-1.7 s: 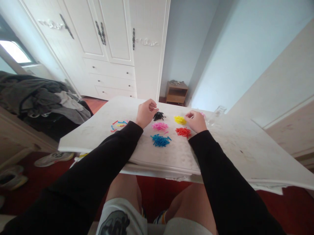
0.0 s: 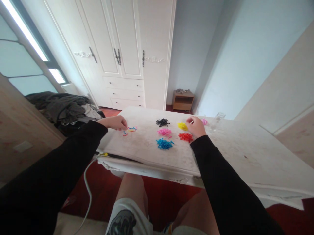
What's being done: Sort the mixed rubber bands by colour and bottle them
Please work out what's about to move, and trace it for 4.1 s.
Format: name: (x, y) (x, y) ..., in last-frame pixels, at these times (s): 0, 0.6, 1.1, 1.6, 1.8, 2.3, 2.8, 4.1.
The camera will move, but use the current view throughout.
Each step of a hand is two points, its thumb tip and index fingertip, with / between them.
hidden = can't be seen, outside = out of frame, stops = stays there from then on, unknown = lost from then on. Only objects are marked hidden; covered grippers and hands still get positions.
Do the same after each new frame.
red rubber band: hidden hidden (149, 121) (171, 128) (173, 128) (175, 126) (177, 124) hidden
blue rubber band: hidden hidden hidden (171, 130) (172, 128) (171, 136) (171, 140) hidden
left hand: (127, 130)/(125, 130) (129, 129)/(128, 129) (143, 123)/(145, 123) (169, 130)/(169, 130) (171, 130)/(170, 130) (167, 136)/(170, 138) (168, 136)/(170, 140) (130, 126)/(132, 125)
right hand: (187, 123)/(187, 123) (187, 123)/(187, 124) (185, 123)/(185, 124) (172, 129)/(173, 129) (172, 130)/(173, 128) (176, 126)/(178, 125) (176, 126)/(178, 124) (187, 128)/(191, 131)

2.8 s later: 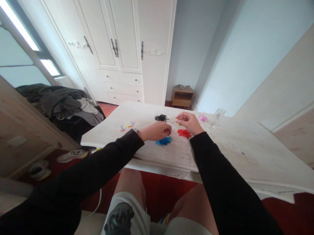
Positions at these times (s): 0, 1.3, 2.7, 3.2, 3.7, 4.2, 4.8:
blue rubber band: hidden hidden hidden hidden hidden (122, 128) (133, 125)
left hand: (166, 132)/(169, 136) (128, 121)/(130, 121) (163, 134)/(164, 135) (162, 129)/(162, 130) (157, 122)/(156, 122) (128, 118)/(126, 119) (124, 127)/(122, 129)
right hand: (175, 122)/(177, 120) (186, 124)/(189, 127) (181, 124)/(186, 127) stops

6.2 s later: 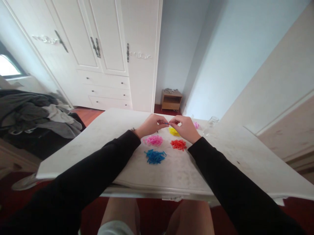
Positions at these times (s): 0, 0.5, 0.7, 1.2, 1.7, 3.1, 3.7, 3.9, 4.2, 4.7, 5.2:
red rubber band: (168, 124) (167, 126) (168, 125) (168, 127) (169, 128) (181, 141) hidden hidden hidden hidden hidden
blue rubber band: (169, 125) (162, 137) (156, 150) hidden hidden hidden hidden hidden hidden hidden hidden
left hand: (169, 126)/(168, 127) (167, 126)/(167, 127) (168, 127)/(167, 127) (169, 128)/(168, 128) (169, 130)/(169, 130) (169, 130)/(170, 131) (172, 133)/(171, 131) stops
right hand: (170, 123)/(170, 127) (164, 137)/(163, 138) (157, 151)/(156, 151) (172, 126)/(172, 124) (171, 128)/(170, 129) (183, 142)/(183, 142) (174, 134)/(175, 133) (172, 135)/(173, 134) (174, 133)/(173, 135) stops

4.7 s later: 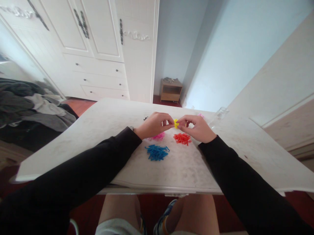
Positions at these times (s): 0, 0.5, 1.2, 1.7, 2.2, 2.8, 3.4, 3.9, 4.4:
yellow rubber band: (176, 124) (176, 124) (176, 124) (183, 117) (176, 122) (176, 123) (176, 123) (180, 119) (177, 121)
left hand: (173, 126)/(173, 127) (174, 125)/(174, 126) (172, 125)/(172, 126) (170, 122)/(169, 124) (173, 124)/(173, 124) (172, 123)/(173, 125) (172, 123)/(171, 125) (172, 122)/(171, 125) (174, 123)/(175, 120)
right hand: (178, 126)/(177, 126) (179, 125)/(179, 127) (180, 124)/(180, 126) (191, 114)/(193, 115) (178, 122)/(180, 123) (177, 123)/(179, 123) (179, 122)/(180, 124) (187, 116)/(188, 117) (182, 120)/(181, 122)

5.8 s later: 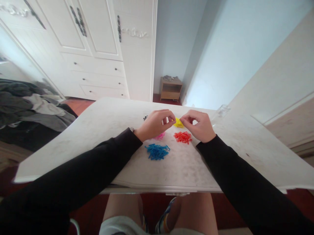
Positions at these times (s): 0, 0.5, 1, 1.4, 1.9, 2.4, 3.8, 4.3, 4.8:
right hand: (181, 119)/(183, 124) (183, 118)/(184, 123) (183, 118)/(184, 123) (184, 118)/(185, 122) (183, 118)/(182, 120) (180, 120)/(181, 123) (186, 117)/(186, 119) (186, 120)/(187, 121) (189, 142)/(188, 142)

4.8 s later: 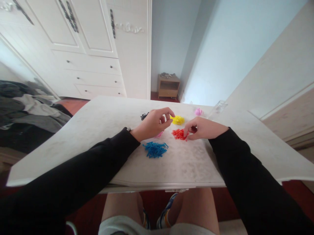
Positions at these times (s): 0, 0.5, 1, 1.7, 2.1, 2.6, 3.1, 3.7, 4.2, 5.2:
red rubber band: hidden hidden (178, 131) (177, 130) (179, 125) (178, 124) (177, 122) (177, 122) (181, 115) (176, 118)
left hand: (171, 121)/(173, 120) (170, 123)/(173, 123) (175, 132)/(175, 130) (173, 130)/(172, 132) (171, 129)/(171, 132) (175, 126)/(174, 128) (174, 124)/(173, 125) (173, 124)/(173, 125) (168, 120)/(169, 122) (170, 121)/(172, 122)
right hand: (187, 138)/(186, 139) (185, 134)/(185, 136) (182, 130)/(181, 131) (182, 130)/(181, 132) (187, 122)/(188, 123) (179, 122)/(180, 124) (180, 123)/(182, 123) (178, 122)/(179, 124) (191, 110)/(192, 113) (180, 118)/(179, 120)

